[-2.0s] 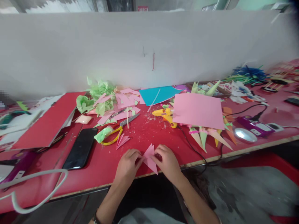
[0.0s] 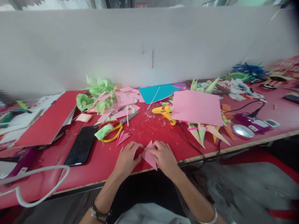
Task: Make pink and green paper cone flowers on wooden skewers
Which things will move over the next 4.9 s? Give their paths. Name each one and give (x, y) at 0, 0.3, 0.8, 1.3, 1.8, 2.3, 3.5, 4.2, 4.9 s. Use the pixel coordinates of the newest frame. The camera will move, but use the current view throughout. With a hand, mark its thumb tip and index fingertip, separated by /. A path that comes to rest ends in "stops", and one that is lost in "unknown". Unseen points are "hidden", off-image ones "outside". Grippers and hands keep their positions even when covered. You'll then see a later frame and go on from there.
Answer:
folded pink paper triangle: (149, 156) (150, 155) (149, 155) (149, 154) (150, 153) (149, 150) stops
left hand: (138, 154)/(143, 148) (138, 155)/(143, 149) (138, 155)/(143, 149) (138, 155)/(142, 148) (145, 164)/(147, 154) (145, 159)/(146, 158) (144, 155)/(142, 157) (143, 152)/(141, 156) (140, 154)/(143, 149)
right hand: (151, 152)/(145, 148) (153, 154)/(144, 148) (155, 150)/(150, 142) (153, 171)/(146, 155) (155, 164)/(147, 154) (151, 160)/(146, 157) (151, 154)/(149, 156) (150, 147)/(153, 152) (151, 146)/(153, 149)

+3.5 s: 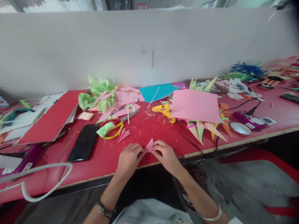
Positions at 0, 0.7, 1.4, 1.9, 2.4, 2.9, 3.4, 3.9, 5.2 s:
folded pink paper triangle: (150, 146) (150, 144) (149, 145) (149, 145) (149, 144) (149, 145) (151, 143) (151, 147) (136, 150)
left hand: (144, 151)/(143, 154) (144, 149)/(142, 153) (141, 150)/(144, 146) (142, 156)/(146, 152) (144, 161)/(147, 151) (144, 163)/(148, 151) (150, 163)/(151, 146) (151, 167)/(152, 146) (133, 155)/(134, 154)
right hand: (151, 150)/(150, 152) (150, 144)/(154, 148) (151, 143)/(154, 146) (150, 143)/(151, 144) (148, 156)/(146, 144) (144, 157)/(151, 135) (147, 155)/(149, 136) (155, 149)/(149, 139) (141, 138)/(141, 137)

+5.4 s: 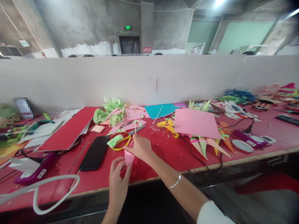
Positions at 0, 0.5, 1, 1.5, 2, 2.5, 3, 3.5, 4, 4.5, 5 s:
folded pink paper triangle: (129, 157) (126, 145) (126, 125) (124, 125) (122, 128) (126, 128) (130, 127) (132, 126) (133, 126) stops
wooden skewer: (135, 127) (135, 127) (135, 127) (139, 126) (144, 125) (150, 130) (148, 130) (147, 133) (148, 134) stops
left hand: (129, 164)/(129, 166) (123, 150)/(123, 150) (123, 120)/(131, 126) (121, 121)/(129, 128) (116, 122)/(127, 128) (133, 126)/(132, 124) (135, 129)/(136, 126) (134, 129)/(134, 132) (133, 129)/(133, 135) stops
right hand: (125, 147)/(134, 139) (137, 138)/(133, 139) (137, 133)/(132, 132) (139, 134)/(137, 134) (139, 129)/(135, 128) (137, 130)/(135, 130) (135, 133)/(134, 134) (136, 131)/(135, 133) (136, 131)/(137, 136) (137, 132)/(137, 134) (136, 134)/(138, 133)

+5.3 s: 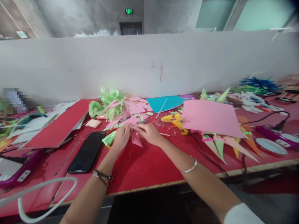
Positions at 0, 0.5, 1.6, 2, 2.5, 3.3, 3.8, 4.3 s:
folded pink paper triangle: (132, 122) (133, 123) (132, 124) (133, 124) (130, 123) (129, 123) (129, 128) (130, 126)
left hand: (129, 125)/(130, 132) (132, 126)/(133, 134) (133, 125)/(132, 132) (134, 125)/(134, 133) (131, 123)/(132, 131) (131, 121)/(131, 128) (131, 125)/(130, 129) (131, 123)/(130, 126)
right hand: (135, 129)/(139, 134) (135, 130)/(141, 137) (136, 130)/(139, 132) (137, 129)/(141, 138) (135, 129)/(136, 130) (135, 128)/(133, 127) (133, 129)/(134, 139) (135, 128)/(134, 131)

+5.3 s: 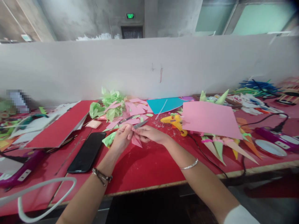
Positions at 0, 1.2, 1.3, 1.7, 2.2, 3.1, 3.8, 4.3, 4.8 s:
folded pink paper triangle: (132, 129) (139, 126) (140, 127) (140, 127) (139, 127) (142, 121) (140, 130) (138, 140) (138, 140)
left hand: (132, 125)/(134, 130) (84, 163)/(80, 146) (83, 162)/(79, 145) (82, 162)/(79, 147) (83, 162)/(80, 145) (137, 147)/(138, 133) (137, 139)/(135, 141) (113, 143)/(114, 141) (90, 156)/(83, 145)
right hand: (135, 130)/(138, 139) (141, 130)/(144, 132) (141, 129)/(144, 132) (142, 130)/(145, 133) (142, 130)/(145, 134) (146, 124)/(145, 124) (142, 126)/(142, 129) (136, 137)/(137, 140) (136, 137)/(137, 140)

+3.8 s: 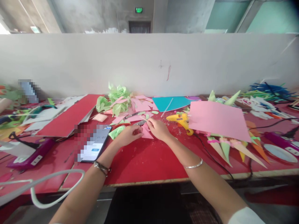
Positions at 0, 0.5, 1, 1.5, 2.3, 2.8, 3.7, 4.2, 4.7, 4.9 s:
folded pink paper triangle: (145, 126) (143, 136) (143, 136) (143, 136) (143, 136) (143, 136) (143, 136) (145, 130) (143, 135) (144, 136)
wooden skewer: hidden (154, 133) (154, 132) (154, 132) (153, 132) (153, 132) (155, 133) (154, 124) (157, 134) (159, 142)
left hand: (143, 134)/(141, 136) (120, 136)/(120, 135) (96, 148)/(89, 136) (94, 131)/(94, 127) (98, 131)/(103, 124) (99, 135)/(102, 125) (102, 133)/(102, 122) (143, 129)/(143, 139) (143, 133)/(142, 143) (146, 137)/(146, 148)
right hand: (148, 122)/(147, 125) (142, 133)/(142, 135) (141, 132)/(142, 135) (142, 132)/(142, 135) (142, 132)/(142, 135) (142, 132)/(143, 136) (143, 132)/(141, 134) (144, 121)/(145, 126) (148, 132)/(142, 129) (148, 139)/(142, 141)

